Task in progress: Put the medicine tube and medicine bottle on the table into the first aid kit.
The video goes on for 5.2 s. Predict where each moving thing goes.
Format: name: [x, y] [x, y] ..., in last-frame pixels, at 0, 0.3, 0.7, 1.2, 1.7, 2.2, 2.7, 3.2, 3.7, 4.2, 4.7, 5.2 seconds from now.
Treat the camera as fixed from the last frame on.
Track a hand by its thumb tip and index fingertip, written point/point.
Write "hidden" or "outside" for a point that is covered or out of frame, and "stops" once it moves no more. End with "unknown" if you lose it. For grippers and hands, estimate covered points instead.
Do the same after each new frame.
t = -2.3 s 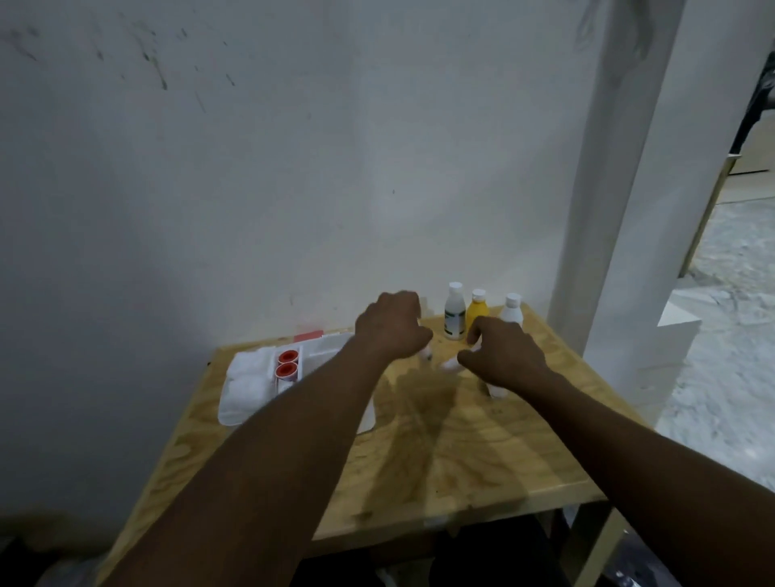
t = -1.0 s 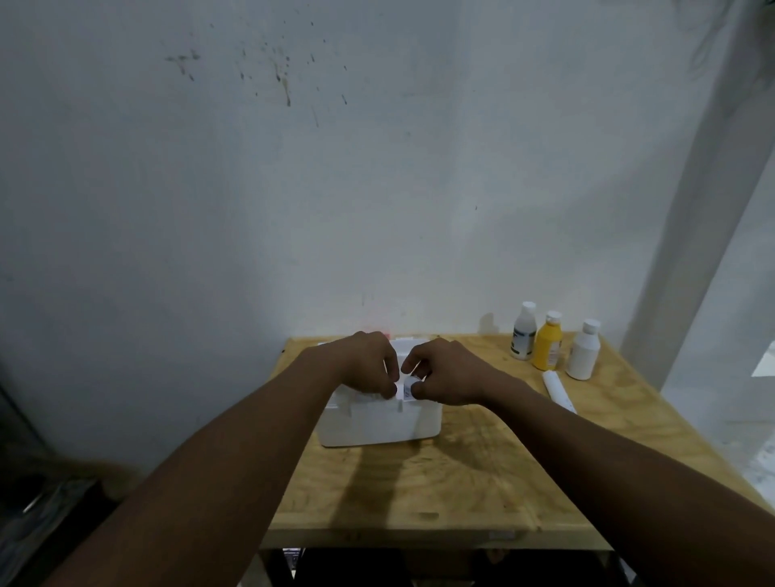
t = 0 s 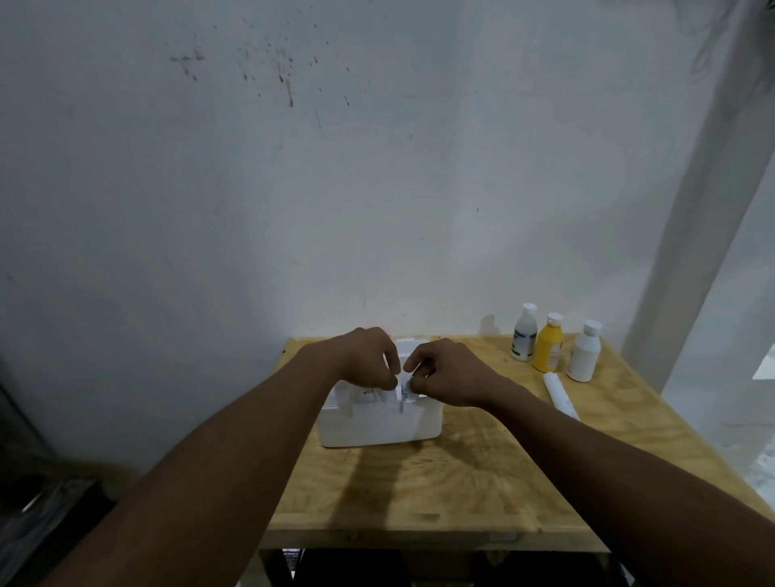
yellow medicine bottle: [549, 344] [549, 344] [549, 344] [549, 344] [549, 344] [549, 344] [542, 356] [433, 294] [398, 360] [405, 383] [413, 382] [413, 382]
long white medicine tube: [561, 396] [561, 396] [561, 396] [561, 396] [561, 396] [554, 390] [554, 386] [478, 316] [428, 373] [424, 389] [433, 387] [433, 387]
left hand: [393, 381]/[399, 371] [390, 380]/[398, 368] [391, 381]/[398, 368] [394, 374]/[399, 363] [495, 346]/[495, 330] [562, 350]/[569, 316] [547, 331]/[551, 323] [435, 263]/[434, 253] [400, 338]/[401, 330] [408, 372]/[407, 365] [407, 350]/[415, 355] [483, 319]/[486, 306]
right hand: [410, 383]/[406, 371] [408, 392]/[401, 371] [408, 389]/[408, 367] [421, 370]/[419, 360] [542, 366]/[546, 362] [559, 403]/[565, 397] [562, 386]/[569, 388] [484, 306]/[481, 303] [425, 380]/[424, 367] [422, 387]/[425, 377] [447, 367]/[436, 360] [539, 321]/[540, 308]

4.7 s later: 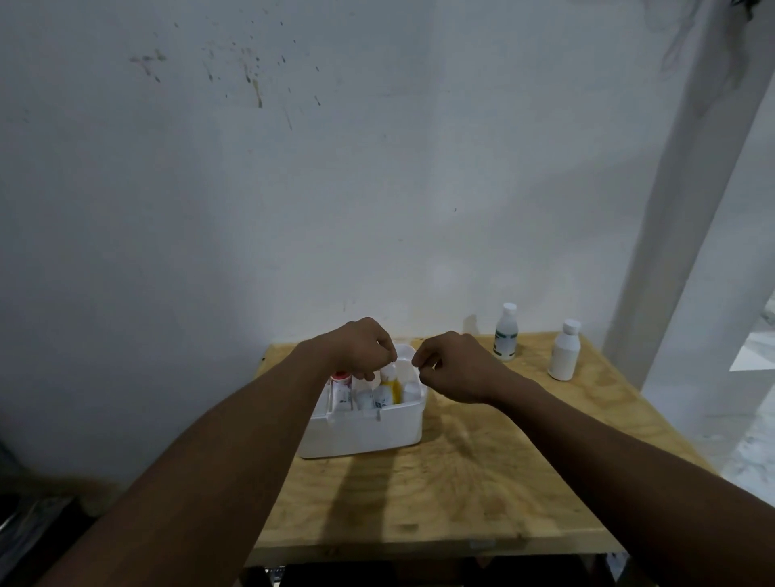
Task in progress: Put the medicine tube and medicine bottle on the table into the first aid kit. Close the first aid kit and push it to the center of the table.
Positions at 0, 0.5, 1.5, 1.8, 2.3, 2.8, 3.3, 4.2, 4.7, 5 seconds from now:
white bottle with dark green label: [505, 332] [505, 332] [481, 338] [417, 313] [367, 341] [369, 375] stops
plain white medicine bottle: [564, 351] [564, 351] [546, 360] [473, 321] [403, 347] [404, 373] [395, 364] stops
left hand: [383, 355]/[393, 360] [461, 321]/[464, 307] [493, 316]/[487, 304] [428, 287]/[419, 274] [374, 319]/[366, 307] [379, 368]/[374, 355] [344, 326]/[314, 323] [313, 327]/[295, 350] [296, 306]/[289, 336] [278, 291]/[288, 322]
right hand: [423, 372]/[413, 365] [517, 321]/[518, 308] [530, 342]/[550, 338] [456, 302]/[475, 296] [385, 337]/[398, 328] [393, 358]/[394, 349] [400, 318]/[415, 324] [388, 333]/[399, 351] [391, 329]/[403, 327] [406, 320]/[406, 321]

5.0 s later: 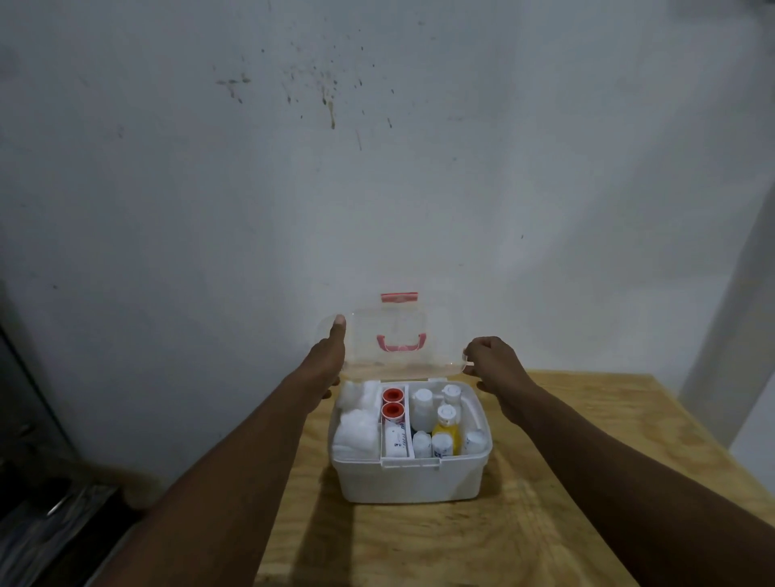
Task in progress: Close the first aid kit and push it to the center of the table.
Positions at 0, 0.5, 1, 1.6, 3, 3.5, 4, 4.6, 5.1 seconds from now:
left hand: [338, 312]/[342, 341] [308, 311]/[338, 349] [333, 341]/[345, 382] [378, 382]/[372, 365] [422, 468]/[395, 383] [425, 472]/[399, 377] [425, 451]/[399, 380] [423, 466]/[399, 378] [404, 385]/[369, 349]
right hand: [467, 351]/[466, 351] [487, 346]/[468, 351] [474, 364]/[471, 380] [429, 393]/[432, 373] [427, 393]/[432, 373] [425, 391]/[431, 368] [425, 392]/[429, 370] [426, 394]/[427, 371] [435, 377]/[442, 355]

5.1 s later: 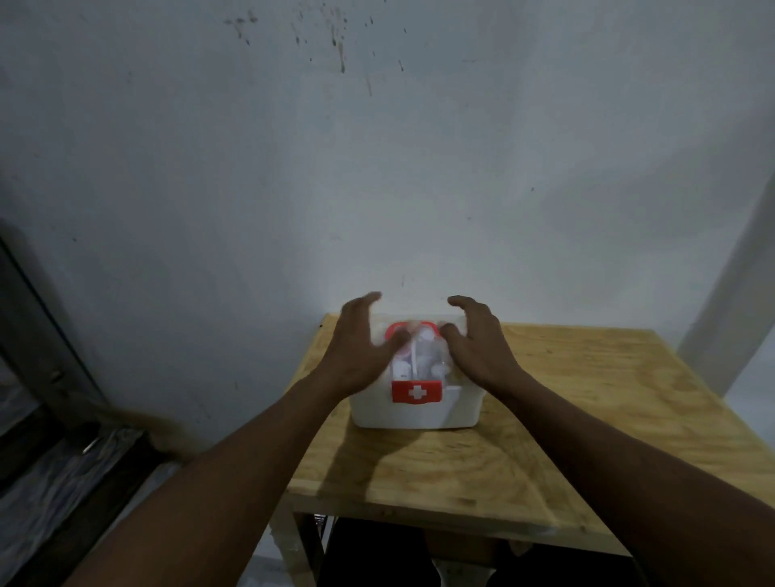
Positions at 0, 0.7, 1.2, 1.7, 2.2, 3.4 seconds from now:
white first aid kit with clear lid: [415, 375] [483, 368] [557, 365] [565, 362] [556, 355] [540, 315]
yellow medicine bottle: hidden [520, 363] [592, 357] hidden hidden hidden
white bottle with dark green label: hidden [493, 341] [565, 343] hidden hidden hidden
left hand: [412, 325]/[379, 295] [429, 312]/[426, 323] [496, 321]/[498, 325] [524, 332]/[495, 295] [533, 366]/[518, 325] [512, 298]/[513, 240]
right hand: [442, 321]/[449, 302] [537, 327]/[535, 339] [613, 320]/[605, 338] [606, 343]/[627, 309] [570, 374]/[587, 329] [559, 277]/[563, 240]

